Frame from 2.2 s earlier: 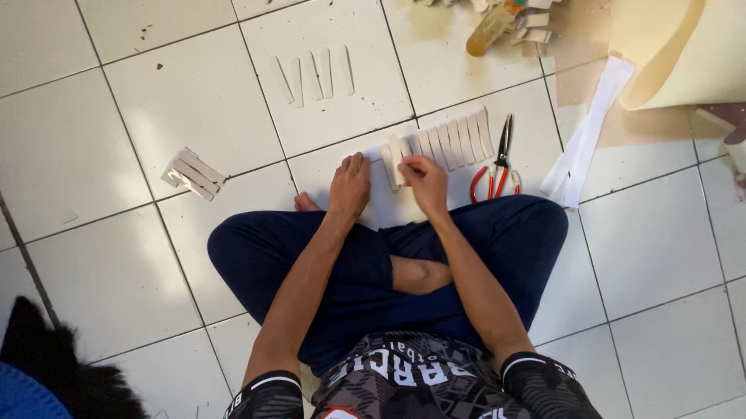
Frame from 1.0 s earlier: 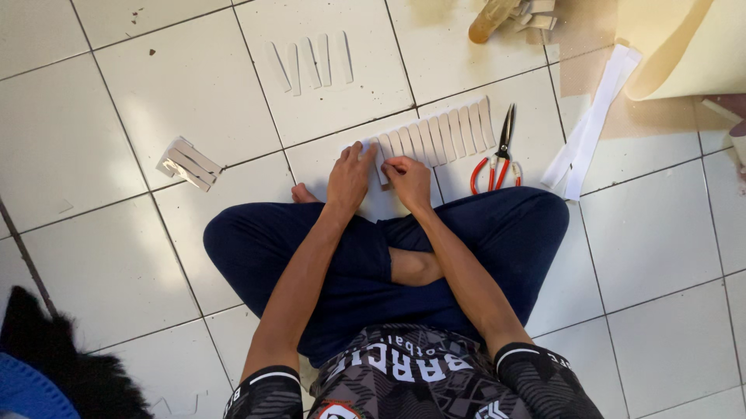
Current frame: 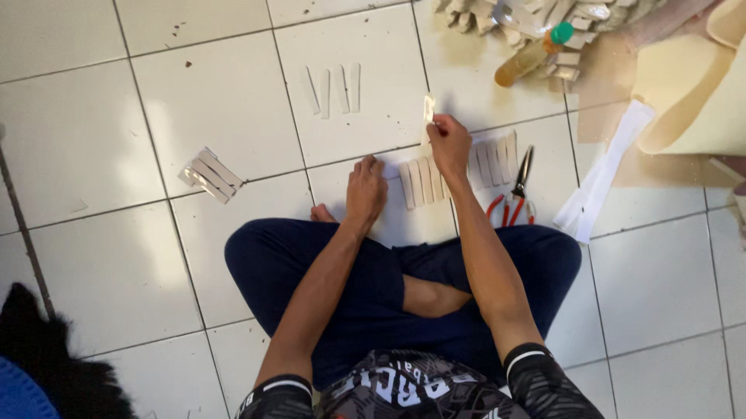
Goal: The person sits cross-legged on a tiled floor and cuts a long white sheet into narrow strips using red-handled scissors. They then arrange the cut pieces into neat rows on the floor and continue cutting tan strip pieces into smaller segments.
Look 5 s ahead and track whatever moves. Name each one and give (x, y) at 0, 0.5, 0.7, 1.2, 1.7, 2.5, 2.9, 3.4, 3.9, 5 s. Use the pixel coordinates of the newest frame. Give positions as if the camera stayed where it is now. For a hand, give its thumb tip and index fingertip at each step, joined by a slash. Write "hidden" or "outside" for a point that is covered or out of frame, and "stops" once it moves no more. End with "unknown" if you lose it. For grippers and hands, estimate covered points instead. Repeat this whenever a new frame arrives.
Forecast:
narrow tan piece: (429, 116) (396, 185) (394, 186) (395, 186) (396, 187) (398, 187) (398, 188) (400, 189) stops
narrow tan piece: (356, 87) (356, 87) (356, 87) (356, 87) (356, 87) (356, 87) (356, 87) (356, 87) (356, 87) (395, 190)
left hand: (384, 180)/(383, 160) (375, 185)/(378, 168) (372, 185)/(376, 170) (369, 185)/(373, 174) (370, 180)/(371, 175) (369, 182)/(370, 175) (369, 181)/(371, 174) (369, 185)/(373, 171) (381, 195)/(392, 175) (370, 182)/(377, 171)
right hand: (428, 121)/(430, 115) (399, 187)/(401, 182) (397, 186)/(399, 182) (397, 188)/(398, 185) (397, 189)/(399, 186) (398, 187)/(399, 185) (398, 188)/(400, 185) (399, 188)/(401, 185) (376, 124)/(387, 114) (397, 188)/(400, 182)

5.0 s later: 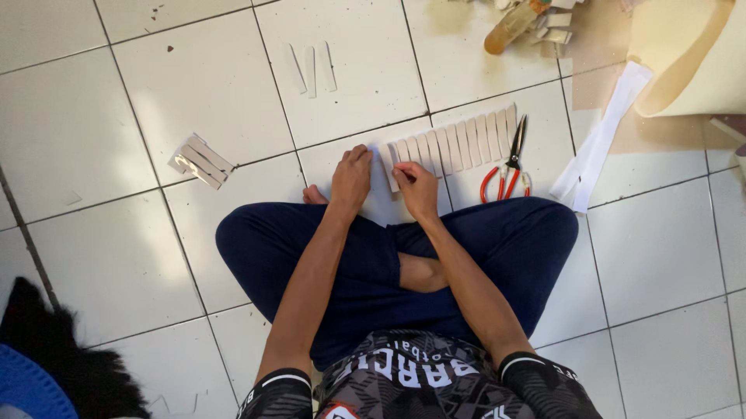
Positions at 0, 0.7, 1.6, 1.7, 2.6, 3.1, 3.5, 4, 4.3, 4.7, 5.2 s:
white backing strip with a row of tan pieces: (445, 135) (446, 132) (221, 118) (224, 133) (217, 136) stops
narrow tan piece: (404, 154) (405, 163) hidden hidden (211, 186) stops
narrow tan piece: (395, 156) (396, 166) hidden hidden (208, 196) stops
narrow tan piece: (388, 169) (432, 151) (421, 163) (435, 161) (608, 153) (461, 147) (344, 127) (457, 124) (469, 129) (444, 137) (415, 161)
long white strip: (600, 134) (600, 134) (600, 134) (600, 134) (596, 128) (388, 172) (399, 208) (322, 153) (320, 160) (333, 167) (329, 168)
long white strip: (599, 143) (599, 143) (599, 143) (599, 143) (597, 124) (356, 104) (333, 112) (471, 92) (475, 102) (477, 109) (477, 109)
left hand: (364, 163)/(371, 152) (376, 163)/(368, 138) (186, 168)/(156, 160) (183, 157)/(131, 152) (462, 181)/(470, 160) (389, 187)/(401, 159) (397, 219)/(413, 193) (335, 164)/(329, 117) (339, 164)/(338, 124) (361, 170)/(353, 132) (383, 158)/(384, 149)
right hand: (392, 168)/(395, 162) (426, 157)/(427, 149) (426, 159)/(422, 156) (436, 158)/(431, 156) (579, 156)/(586, 152) (437, 154)/(440, 152) (348, 131)/(333, 114) (456, 126)/(458, 114) (455, 128)/(467, 124) (441, 139)/(442, 140) (412, 161)/(415, 155)

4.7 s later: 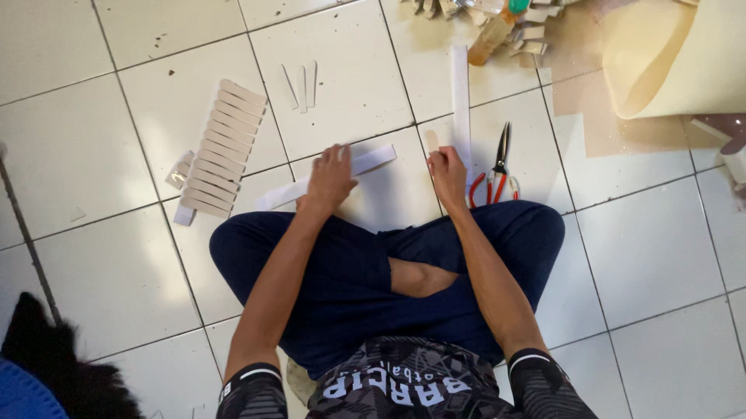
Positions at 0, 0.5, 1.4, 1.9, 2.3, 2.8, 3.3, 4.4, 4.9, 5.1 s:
narrow tan piece: (432, 145) (407, 165) (394, 168) (386, 148) (389, 150) (395, 154) stops
narrow tan piece: (311, 84) (311, 84) (311, 84) (311, 84) (318, 76) (417, 118) (387, 177) (389, 176) (390, 171) (391, 168)
narrow tan piece: (302, 88) (302, 88) (302, 88) (302, 88) (302, 88) (302, 88) (302, 88) (302, 88) (304, 83) (331, 84)
left hand: (356, 182)/(346, 145) (376, 169)/(377, 161) (371, 175)/(377, 167) (377, 179)/(385, 163) (384, 181)/(389, 161) (379, 166)/(382, 153) (370, 173)/(375, 164) (372, 180)/(383, 161) (391, 180)/(397, 166) (387, 182)/(397, 162)
right hand: (432, 149)/(433, 151) (404, 171)/(408, 165) (394, 179)/(398, 177) (382, 150)/(391, 149) (307, 105)/(310, 83) (417, 115)/(420, 109) (390, 180)/(392, 176) (393, 178)/(396, 177) (303, 113)/(296, 84) (321, 112)/(314, 108)

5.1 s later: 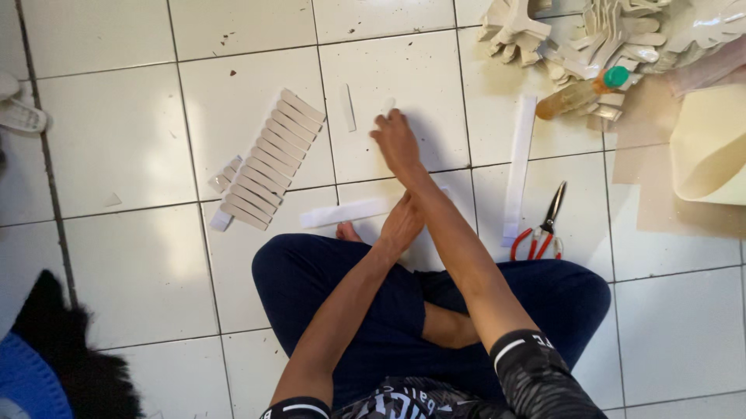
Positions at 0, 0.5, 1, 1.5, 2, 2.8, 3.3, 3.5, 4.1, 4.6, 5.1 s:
narrow tan piece: (389, 109) (472, 165) (423, 208) (423, 208) (425, 210) (428, 201) (430, 196) stops
narrow tan piece: (349, 107) (349, 107) (349, 107) (349, 107) (349, 107) (401, 108) (442, 206) (426, 210) (428, 210) stops
left hand: (422, 211)/(435, 193) (414, 197)/(418, 176) (405, 199)/(407, 196) (407, 198)/(408, 195) (407, 208)/(421, 187) (425, 205)/(433, 185) (415, 198)/(417, 191) (413, 193)/(414, 184) (407, 199)/(410, 187) (407, 200)/(410, 187) (404, 203)/(421, 189)
right hand: (369, 132)/(364, 127) (472, 171)/(477, 166) (426, 216)/(428, 211) (428, 217)/(430, 213) (429, 214)/(432, 214) (396, 112)/(401, 100) (441, 207)/(444, 201) (427, 211)/(429, 205) stops

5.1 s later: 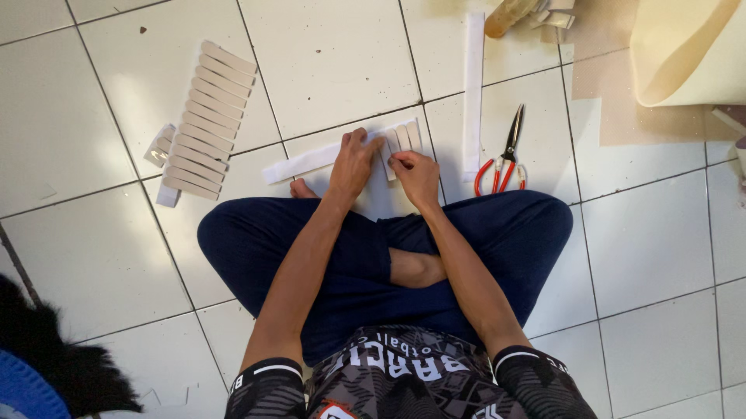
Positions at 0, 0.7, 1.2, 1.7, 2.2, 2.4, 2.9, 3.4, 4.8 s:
narrow tan piece: (415, 137) (415, 137) (415, 137) (415, 137) (415, 137) (415, 137) hidden hidden (469, 181)
narrow tan piece: (403, 139) (403, 139) (403, 139) (403, 139) (403, 139) (403, 139) hidden hidden (454, 186)
narrow tan piece: (393, 141) (393, 147) (416, 147) (397, 154) (396, 154) (397, 154) (398, 165) (398, 165) (436, 187)
narrow tan piece: (387, 157) (387, 158) (390, 165) (390, 165) (390, 165) (390, 165) (390, 165) (390, 165) (421, 192)
long white strip: (336, 152) (336, 152) (336, 152) (336, 152) (336, 152) (336, 152) (336, 152) (336, 152) (369, 188)
red-handled scissors: (508, 155) (508, 155) (508, 155) (508, 155) (508, 155) (508, 155) (508, 155) (508, 155) (423, 229)
left hand: (368, 155)/(382, 137) (372, 156)/(382, 143) (370, 156)/(382, 140) (369, 156)/(380, 142) (370, 157)/(381, 143) (368, 158)/(380, 142) (369, 156)/(386, 139) (365, 158)/(360, 129) (391, 179)/(393, 180)
right hand: (390, 159)/(393, 156) (392, 158)/(401, 153) (415, 142)/(408, 143) (396, 150)/(399, 146) (397, 152)/(400, 149) (397, 152)/(400, 149) (407, 132)/(415, 130) (359, 113)/(392, 67) (407, 230)/(404, 222)

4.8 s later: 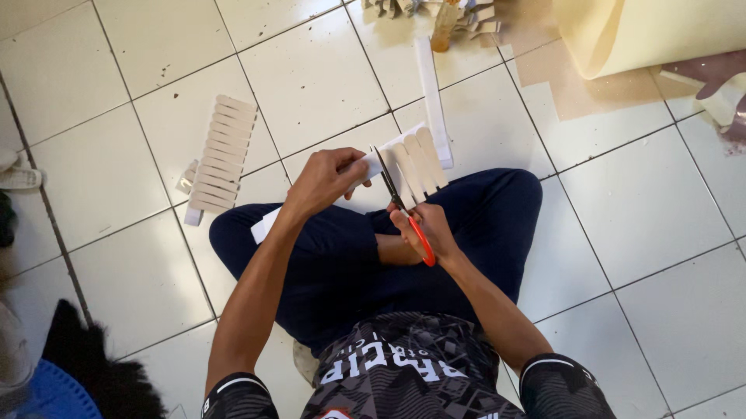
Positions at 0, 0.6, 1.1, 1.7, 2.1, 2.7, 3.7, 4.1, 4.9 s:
narrow tan piece: (432, 157) hidden hidden hidden hidden (405, 178) (424, 176) stops
narrow tan piece: (421, 164) hidden hidden hidden hidden (393, 186) (415, 181) stops
narrow tan piece: (409, 171) hidden hidden hidden hidden (381, 186) (398, 184) (406, 184) (406, 184)
narrow tan piece: (396, 177) hidden hidden hidden hidden (372, 203) (380, 212) (385, 220) (356, 203)
long white strip: (350, 178) (351, 201) (438, 101) stops
red-handled scissors: (403, 209) (438, 202) (455, 202) (457, 199) (428, 198) (397, 231) (420, 220) (404, 219) (397, 213)
left hand: (364, 164)/(370, 169) (371, 142)/(373, 155) (405, 131)/(384, 116) (389, 163)/(378, 157) (335, 182)/(339, 164) (358, 181)/(354, 167) (373, 188)/(370, 177) (381, 194)/(378, 182) (379, 188)/(373, 175)
right hand: (391, 214)/(391, 213) (434, 206)/(428, 217) (454, 201)/(442, 214) (457, 196)/(441, 206) (438, 197)/(402, 197) (387, 238)/(387, 217) (401, 228)/(399, 213) (390, 230)/(397, 225) (384, 218)/(385, 207)

